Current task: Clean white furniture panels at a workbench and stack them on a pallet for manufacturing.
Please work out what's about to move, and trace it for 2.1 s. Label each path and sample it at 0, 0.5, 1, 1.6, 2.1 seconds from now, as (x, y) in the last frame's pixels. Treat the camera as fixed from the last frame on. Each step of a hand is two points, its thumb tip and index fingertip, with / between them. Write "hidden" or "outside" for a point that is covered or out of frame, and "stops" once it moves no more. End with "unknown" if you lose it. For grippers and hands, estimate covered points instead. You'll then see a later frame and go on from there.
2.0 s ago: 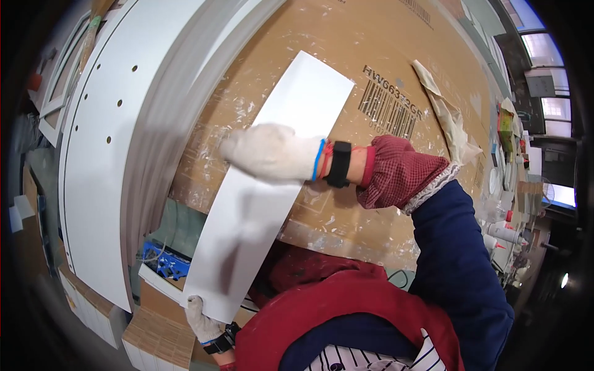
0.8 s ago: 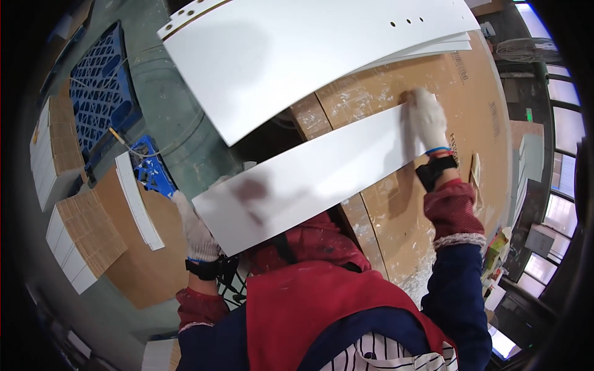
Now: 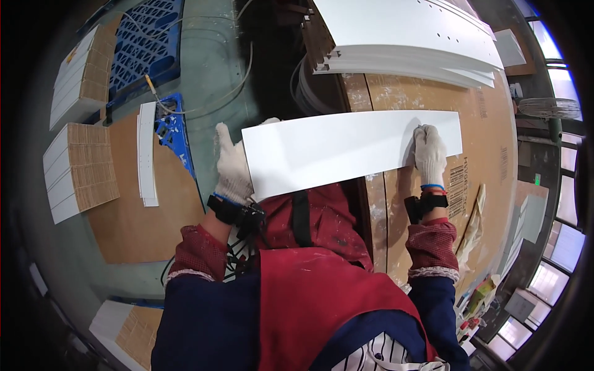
white panel with groove and holes: (357, 147) (360, 143) (365, 142) (377, 139) (373, 131)
thin metal scraper blade: hidden hidden hidden (447, 220) (458, 238)
left hand: (219, 127)/(278, 123) (213, 129)/(268, 118) (221, 123)/(275, 118) (271, 167)/(282, 166) (264, 172)/(266, 182)
right hand: (417, 128)/(418, 129) (274, 187)/(271, 180) (280, 206)/(277, 199) (443, 223)/(450, 220) (449, 339)/(452, 334)

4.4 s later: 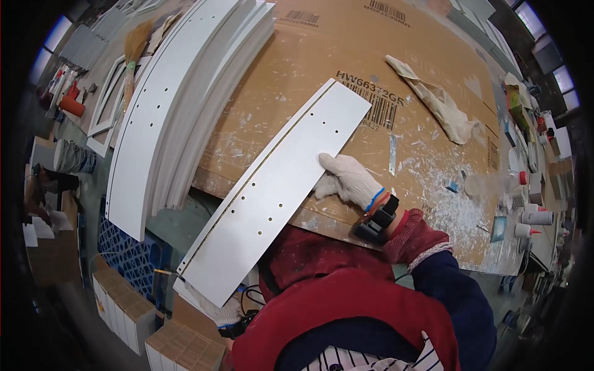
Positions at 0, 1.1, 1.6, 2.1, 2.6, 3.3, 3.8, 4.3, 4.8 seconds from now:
white panel with groove and holes: (276, 185) (291, 180) (284, 184) (284, 174) (296, 157) (264, 178) (275, 171) (274, 171) (281, 162)
left hand: (223, 283)/(200, 273) (217, 274)/(221, 267) (217, 278)/(219, 271) (221, 262)/(224, 256) (217, 245)/(238, 227) (231, 252)/(231, 237) (234, 251)/(248, 227) (215, 255)/(237, 224) (202, 250)/(237, 221)
right hand: (323, 161)/(314, 172) (369, 84)/(382, 80) (323, 120)/(325, 91) (330, 105)/(343, 78) (251, 263)/(233, 245) (234, 281)/(218, 262) (288, 295)/(281, 287) (285, 295)/(272, 292) (259, 286)/(254, 276)

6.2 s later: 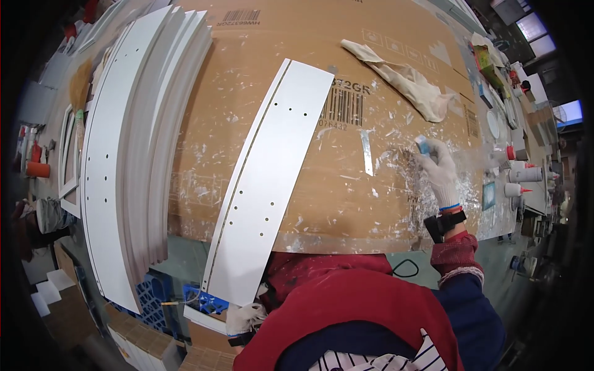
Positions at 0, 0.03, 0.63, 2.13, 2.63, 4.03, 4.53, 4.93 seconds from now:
white panel with groove and holes: (265, 176) (265, 175) (268, 177) (269, 177) (272, 182) (279, 184) (279, 188) (273, 191)
small blue sanding block: (423, 147) (419, 143) (347, 72) (341, 76) (341, 73) (299, 47) (301, 53) (314, 82)
left hand: (257, 304)/(252, 292) (257, 304)/(253, 292) (227, 290)/(229, 280) (229, 290)/(229, 283) (232, 291)/(230, 285) (230, 294)/(228, 290) (233, 295)/(232, 294) (239, 291)/(237, 285)
right hand: (422, 156)/(424, 145) (419, 153)/(420, 141) (355, 73)/(348, 66) (351, 75)/(345, 70) (348, 72)/(347, 68) (293, 51)/(300, 44) (298, 56)/(305, 52) (324, 79)/(322, 76)

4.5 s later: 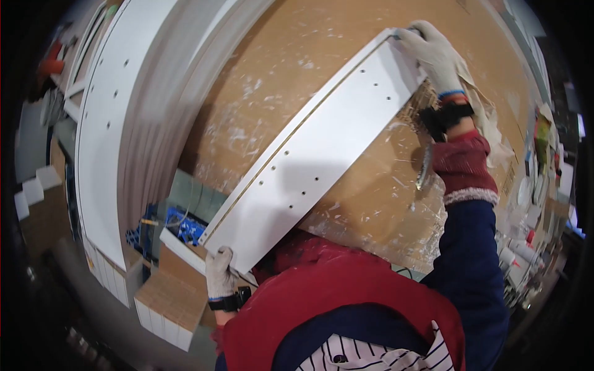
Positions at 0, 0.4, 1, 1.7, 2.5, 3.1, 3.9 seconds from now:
white panel with groove and holes: (316, 153) (308, 160) (292, 175) (283, 191) (276, 201) (305, 163) (300, 160)
small blue sanding block: (408, 33) (420, 70) (459, 137) (346, 180) (220, 209) (458, 187) (456, 201)
thin metal scraper blade: (424, 167) (424, 167) (424, 167) (314, 164) (213, 220) (426, 165) (426, 165)
left hand: (228, 249)/(226, 247) (236, 247)/(234, 238) (252, 256)/(255, 253) (236, 246)/(240, 230) (235, 249)/(238, 236) (236, 238)/(247, 225) (241, 246)/(244, 228)
right hand: (402, 33)/(407, 32) (425, 75)/(421, 69) (464, 143)/(462, 135) (346, 189)/(340, 161) (223, 214)/(195, 199) (465, 201)/(465, 192) (333, 194)/(324, 196)

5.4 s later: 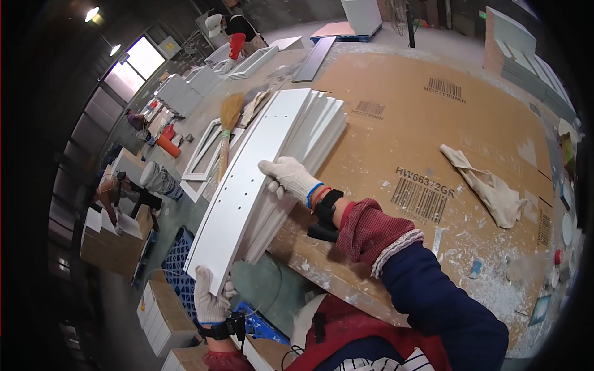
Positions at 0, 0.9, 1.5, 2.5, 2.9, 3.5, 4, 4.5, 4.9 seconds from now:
stool with round white cushion: (306, 320) (317, 316) (328, 332) (325, 333) (289, 314) (264, 303) (250, 304) stops
left hand: (193, 272)/(213, 267) (315, 335)/(303, 330) (326, 346)/(296, 336) (331, 347)/(301, 340) (297, 332)/(271, 327) (278, 326)/(260, 322) (242, 284)/(198, 268) (243, 278)/(201, 268) (231, 272)/(208, 260)
right hand: (262, 164)/(269, 179) (432, 320)/(432, 315) (427, 327)/(424, 322) (431, 321)/(429, 316) (429, 326)/(427, 321) (435, 326)/(438, 322) (422, 305)/(426, 302) (382, 230)/(385, 225) (333, 222)/(332, 218)

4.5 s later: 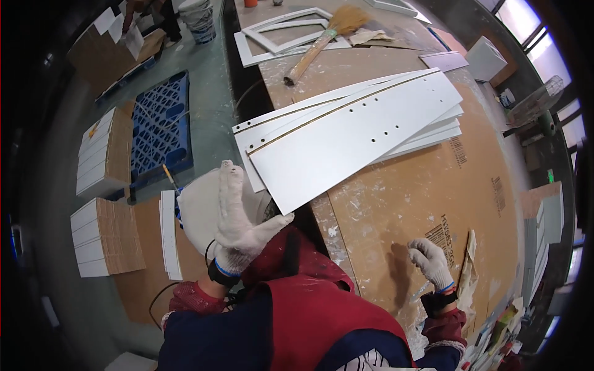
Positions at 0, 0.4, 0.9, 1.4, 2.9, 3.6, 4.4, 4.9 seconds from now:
white panel with groove and holes: (362, 130) (362, 130) (362, 130) (362, 130) (362, 130) (386, 106) (394, 120) (384, 131)
stack of white panels: (357, 132) (357, 132) (357, 132) (357, 132) (357, 132) (363, 126) (366, 137) (361, 144)
left hand: (285, 217)/(238, 173) (286, 208)/(246, 162) (295, 207)/(287, 159) (257, 151)/(241, 128) (197, 142)/(226, 146) (223, 137)/(234, 146) (209, 118)/(236, 125) (200, 108)/(228, 118)
right hand: (411, 254)/(412, 249) (395, 221)/(393, 214) (343, 171)/(361, 123) (338, 167)/(350, 124) (461, 127)/(459, 126) (457, 93)/(449, 103) (477, 127)/(461, 137) (470, 146)/(454, 150)

